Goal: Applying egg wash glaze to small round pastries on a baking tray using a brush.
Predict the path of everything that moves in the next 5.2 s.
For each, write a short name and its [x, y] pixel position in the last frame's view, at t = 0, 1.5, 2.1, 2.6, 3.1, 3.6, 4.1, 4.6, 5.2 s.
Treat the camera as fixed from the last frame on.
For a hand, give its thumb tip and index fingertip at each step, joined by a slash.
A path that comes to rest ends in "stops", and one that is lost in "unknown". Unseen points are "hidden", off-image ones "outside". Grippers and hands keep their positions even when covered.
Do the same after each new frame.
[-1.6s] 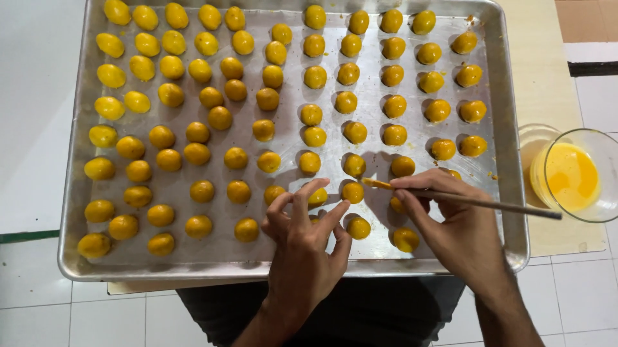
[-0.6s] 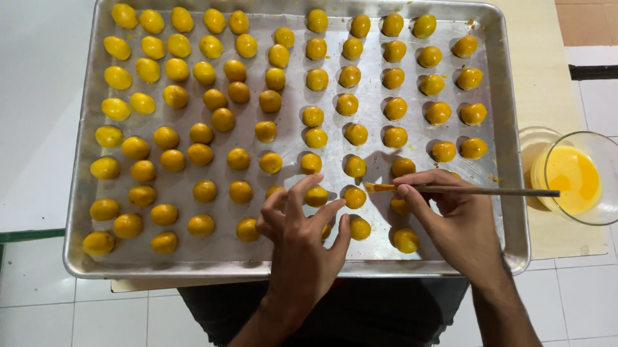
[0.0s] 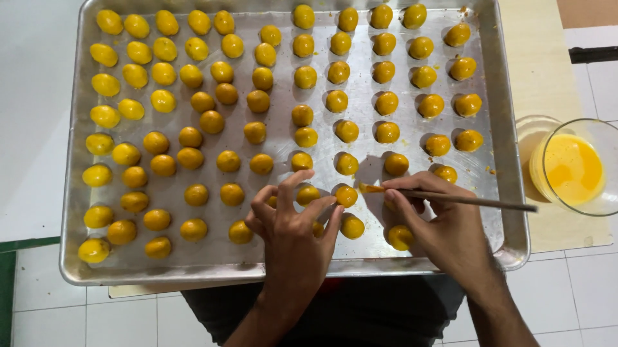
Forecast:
thin wooden-handled brush: [448, 198] [453, 205] [450, 213] outside outside outside outside outside outside
left hand: [340, 211]/[336, 207] [319, 224]/[337, 205] [323, 226]/[341, 205] [319, 224]/[339, 204] [337, 219]/[356, 207] [382, 214]/[405, 211] [378, 215]/[400, 212] [379, 217]/[394, 209] [379, 220]/[390, 206]
right hand: [386, 195]/[381, 188] [389, 203]/[383, 194] [394, 213]/[385, 205] outside [591, 193]/[604, 196] [606, 196]/[605, 194] [610, 197]/[614, 191] outside outside

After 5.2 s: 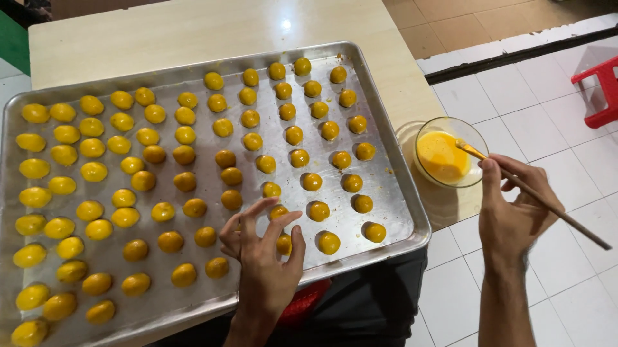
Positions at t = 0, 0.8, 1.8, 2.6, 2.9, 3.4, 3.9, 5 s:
thin wooden-handled brush: [534, 195] [386, 182] [330, 181] [328, 176] [320, 172] [318, 169] [320, 174] [324, 191]
left hand: [299, 229]/[303, 216] [254, 214]/[257, 202] [264, 196]/[262, 187] [258, 196]/[258, 191] [258, 199]/[256, 194] [259, 200]/[257, 196] [253, 202]/[258, 195] [244, 205]/[258, 188]
right hand: [489, 160]/[488, 160] [336, 177]/[339, 172] [289, 189]/[288, 184] [287, 187]/[286, 182] [284, 182]/[278, 175] [282, 179]/[278, 172] [281, 186]/[278, 179] [290, 204]/[280, 196]

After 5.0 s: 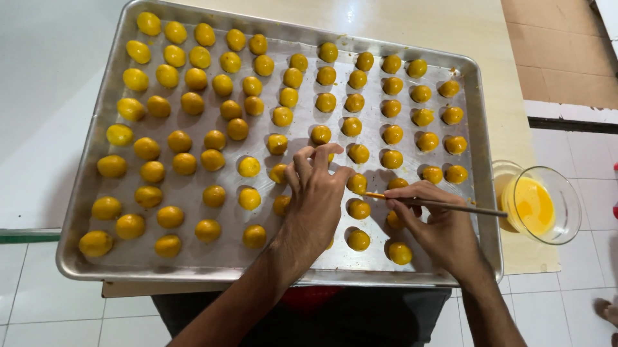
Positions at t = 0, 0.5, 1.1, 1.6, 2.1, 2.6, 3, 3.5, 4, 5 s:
thin wooden-handled brush: [435, 203] [438, 198] [443, 186] [435, 161] [438, 155] [434, 155] [439, 163] [439, 170] [443, 178] [442, 182]
left hand: [329, 187]/[351, 175] [329, 187]/[349, 177] [327, 186]/[348, 178] [329, 186]/[347, 180] [336, 184]/[348, 181] [342, 187]/[350, 181] [337, 187]/[347, 182] [334, 187]/[346, 190] [331, 189]/[345, 189] [331, 179]/[344, 173]
right hand: [387, 203]/[383, 192] [385, 198]/[384, 187] [394, 182]/[392, 176] [388, 161]/[389, 163] [392, 155]/[393, 161] [391, 154]/[393, 164] [395, 164]/[397, 170] [394, 169]/[394, 170] [388, 171]/[388, 169] [382, 185]/[382, 179]

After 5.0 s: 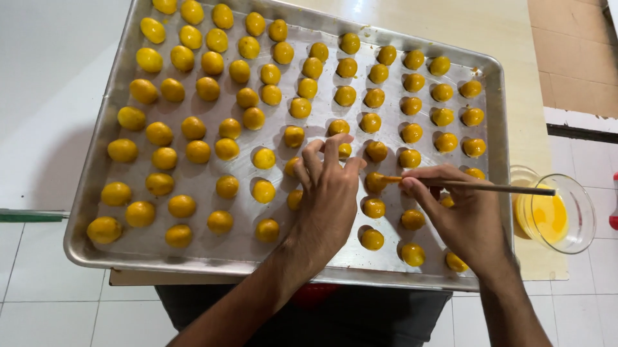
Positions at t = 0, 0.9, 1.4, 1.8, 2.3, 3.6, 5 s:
thin wooden-handled brush: [467, 185] [464, 192] [470, 199] [477, 195] [469, 194] [472, 202] [483, 192]
left hand: [348, 176]/[362, 169] [350, 181]/[368, 173] [355, 179]/[376, 173] [353, 179]/[374, 174] [350, 181]/[371, 174] [351, 179]/[371, 173] [349, 177]/[372, 169]
right hand: [402, 185]/[403, 179] [413, 184]/[412, 174] [415, 184]/[416, 181] [424, 178]/[424, 177] [416, 179]/[417, 179] [419, 191]/[417, 185] [429, 181]/[428, 175]

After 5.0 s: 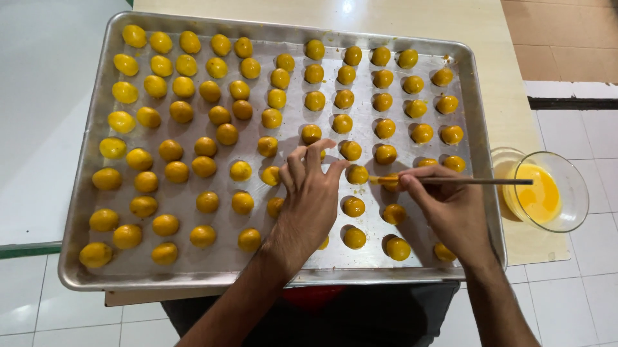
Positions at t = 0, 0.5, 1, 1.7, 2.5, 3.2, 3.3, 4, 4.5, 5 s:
thin wooden-handled brush: [451, 180] [434, 179] [518, 200] [602, 219] [612, 221] outside outside outside outside outside
left hand: [324, 179]/[345, 169] [324, 180]/[340, 176] [315, 188]/[347, 170] [348, 176]/[366, 172] [346, 172]/[367, 168] [345, 174]/[367, 169] [344, 175]/[365, 169] [343, 174]/[362, 171] [343, 172]/[360, 172] [335, 175]/[350, 165]
right hand: [397, 175]/[397, 169] [386, 177]/[385, 172] [452, 187]/[450, 179] [576, 199]/[577, 203] [580, 202]/[579, 205] [580, 211]/[584, 208] [588, 212]/[589, 208] [583, 217]/[590, 212] [592, 221]/[596, 216] outside

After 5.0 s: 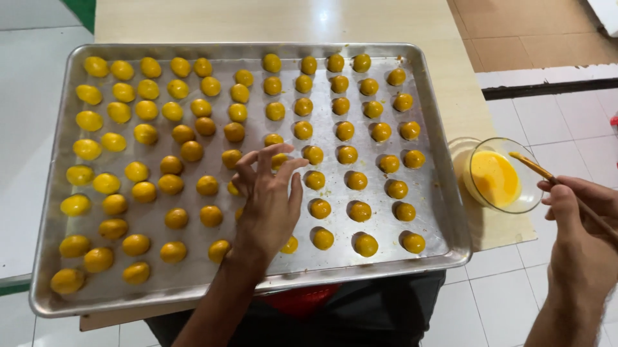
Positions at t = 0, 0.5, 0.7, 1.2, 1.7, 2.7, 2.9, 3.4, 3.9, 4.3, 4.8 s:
thin wooden-handled brush: [570, 195] [409, 172] [380, 164] [376, 171] [378, 163] [383, 168] [378, 165] [377, 168] [376, 176] [374, 168] [371, 168]
right hand: [557, 185]/[560, 179] [366, 159]/[366, 150] [342, 152]/[338, 142] [337, 162]/[330, 152] [339, 155]/[332, 145] [346, 160]/[339, 153] [340, 157]/[335, 153] [342, 161]/[336, 159] [343, 171]/[335, 165] [337, 164]/[331, 156] [335, 164]/[327, 154]

